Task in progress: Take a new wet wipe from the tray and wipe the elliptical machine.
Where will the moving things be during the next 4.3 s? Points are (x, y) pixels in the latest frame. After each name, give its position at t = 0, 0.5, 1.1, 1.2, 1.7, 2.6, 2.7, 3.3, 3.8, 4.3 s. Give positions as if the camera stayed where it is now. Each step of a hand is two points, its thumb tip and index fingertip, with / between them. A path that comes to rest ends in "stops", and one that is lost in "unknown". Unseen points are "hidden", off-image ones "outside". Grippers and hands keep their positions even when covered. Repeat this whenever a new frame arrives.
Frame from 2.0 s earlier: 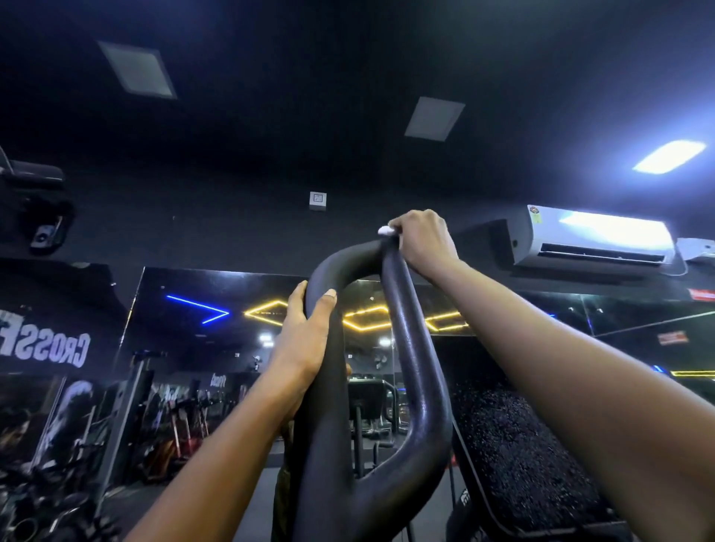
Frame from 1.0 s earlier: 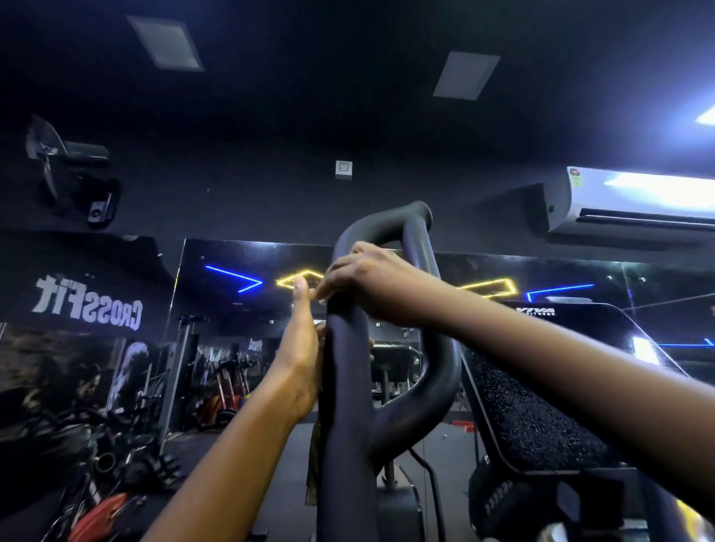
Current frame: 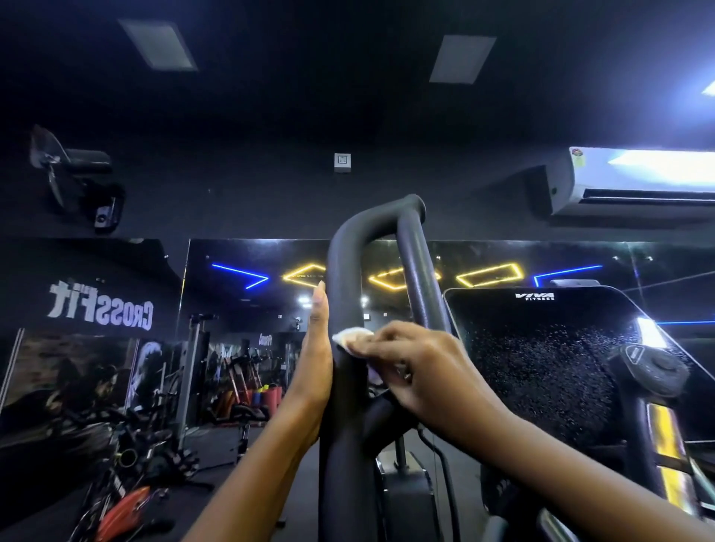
white wet wipe: (352, 338) (326, 301) (337, 461) (346, 398) (358, 507) (369, 283) (364, 285) (373, 365) (391, 306) (397, 287)
left hand: (327, 295)/(388, 310) (319, 318)/(356, 311) (288, 417)/(331, 366) (291, 417)/(331, 365) (297, 417)/(328, 370) (362, 351)/(325, 310) (361, 351)/(323, 310) (346, 358)/(321, 314) (353, 292)/(317, 267) (361, 279)/(321, 251)
right hand: (372, 371)/(345, 350) (351, 313)/(326, 302) (386, 458)/(340, 440) (381, 417)/(346, 392) (400, 536)/(363, 490) (375, 278)/(363, 281) (369, 289)/(355, 287) (379, 366)/(364, 351) (397, 291)/(372, 287) (418, 316)/(414, 309)

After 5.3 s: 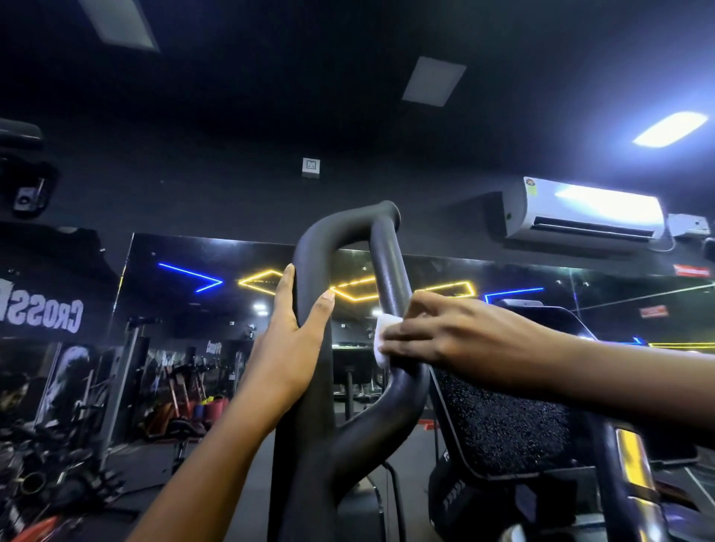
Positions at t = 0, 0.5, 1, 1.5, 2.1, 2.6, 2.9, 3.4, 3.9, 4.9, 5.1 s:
white wet wipe: (385, 336) (346, 255) (323, 283) (373, 199) (379, 230) (406, 339) (436, 333) (665, 427) (626, 427) outside (652, 464)
left hand: (325, 286)/(286, 254) (319, 281)/(288, 254) (309, 277)/(289, 255) (335, 250)/(298, 218) (335, 244)/(309, 213) (346, 292)/(305, 243) (405, 331)/(356, 264) (597, 478)/(553, 421) (617, 478)/(608, 451) (640, 518)/(604, 447) (653, 520)/(608, 445)
right hand: (417, 359)/(388, 355) (362, 259)/(343, 252) (331, 302)/(324, 282) (389, 211)/(366, 198) (404, 248)/(373, 236) (425, 378)/(405, 341) (460, 360)/(446, 325) (689, 437)/(669, 405) (666, 481)/(631, 432) outside (694, 499)/(657, 457)

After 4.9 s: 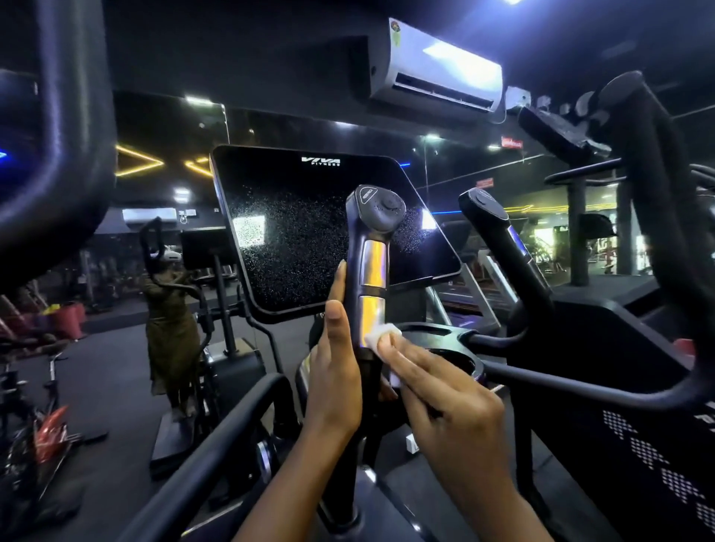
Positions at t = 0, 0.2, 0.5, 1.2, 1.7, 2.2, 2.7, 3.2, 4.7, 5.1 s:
white wet wipe: (383, 340) (384, 263) (369, 328) (375, 266) (358, 191) (357, 191) (391, 227) (388, 202) (375, 272) (408, 293)
left hand: (342, 305)/(352, 257) (353, 305)/(357, 255) (343, 303)/(353, 259) (347, 268)/(357, 232) (390, 257)/(353, 205) (388, 261)/(354, 208) (389, 259)/(355, 205) (385, 254)/(357, 209) (348, 258)/(355, 233) (352, 277)/(354, 232)
right hand: (405, 361)/(388, 331) (410, 287)/(386, 255) (385, 356)/(363, 333) (394, 300)/(365, 279) (383, 211)/(359, 192) (388, 215)/(364, 189) (401, 256)/(389, 227) (408, 239)/(384, 209) (381, 298)/(362, 275) (423, 313)/(412, 286)

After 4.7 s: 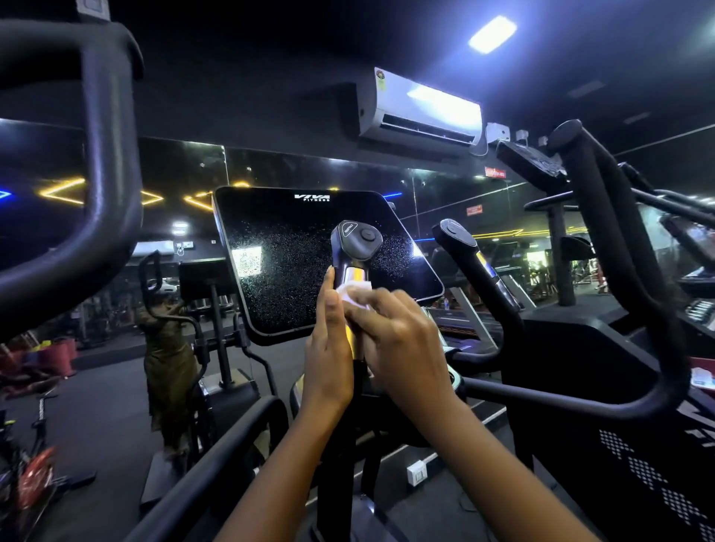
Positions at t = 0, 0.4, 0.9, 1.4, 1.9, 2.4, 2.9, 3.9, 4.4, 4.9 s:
white wet wipe: (354, 294) (383, 311) (380, 221) (241, 196) (237, 226) (247, 190) (274, 255) (293, 197) (311, 235) (263, 229)
left hand: (329, 282)/(337, 261) (330, 296)/(335, 260) (252, 233)/(220, 223) (240, 232)/(219, 226) (232, 227)/(232, 231) (234, 236)/(218, 226) (237, 237)/(220, 227) (236, 237)/(219, 228) (238, 238)/(219, 229) (233, 240)/(219, 233)
right hand: (360, 316)/(344, 297) (397, 328)/(386, 304) (382, 237)/(378, 214) (253, 199)/(244, 194) (252, 242)/(234, 235) (260, 196)/(246, 186) (280, 250)/(271, 251) (310, 206)/(292, 194) (321, 256)/(309, 247) (260, 221)/(241, 212)

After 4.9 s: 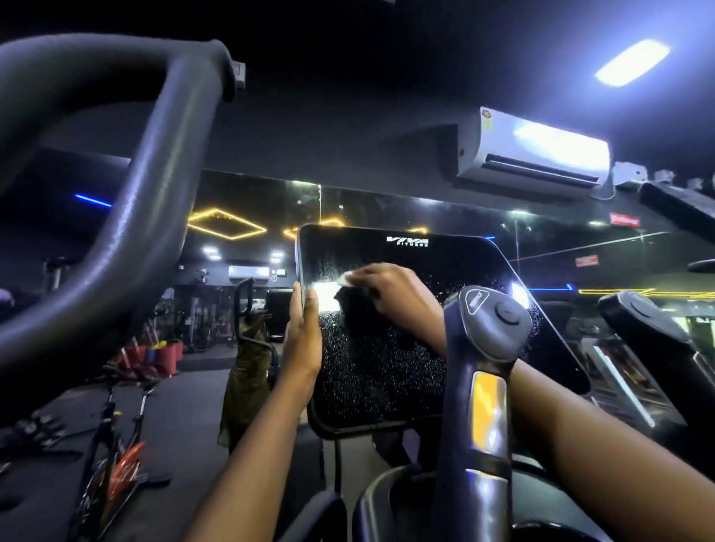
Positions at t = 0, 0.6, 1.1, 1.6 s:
white wet wipe: (346, 278) (344, 390) (342, 364) (338, 294)
left hand: (309, 291)/(295, 278) (306, 334)/(296, 312) (308, 337)/(297, 313) (311, 338)/(300, 315)
right hand: (344, 269)/(323, 256) (358, 387)/(348, 383) (342, 360)/(333, 374) (353, 314)/(339, 301)

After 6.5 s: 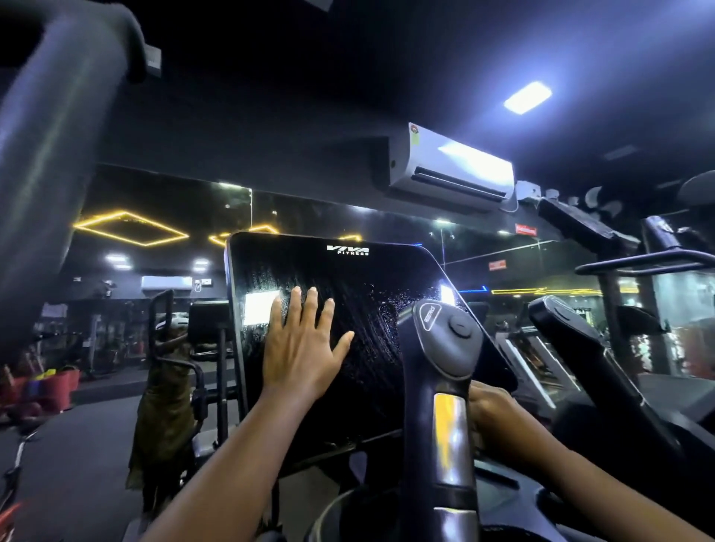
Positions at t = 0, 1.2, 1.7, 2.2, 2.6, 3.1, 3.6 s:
white wet wipe: hidden (449, 384) (454, 395) (369, 312) (404, 288) (440, 284) (401, 272)
left hand: (355, 325)/(330, 284) (346, 329)/(330, 293) (353, 329)/(333, 294) (365, 313)/(342, 267) (375, 313)/(336, 281) (360, 307)/(321, 314) (357, 307)/(319, 313)
right hand: (459, 424)/(431, 411) (472, 402)/(442, 386) (467, 412)/(449, 398) (393, 329)/(382, 316) (412, 298)/(401, 289) (452, 294)/(440, 283) (399, 279)/(388, 269)

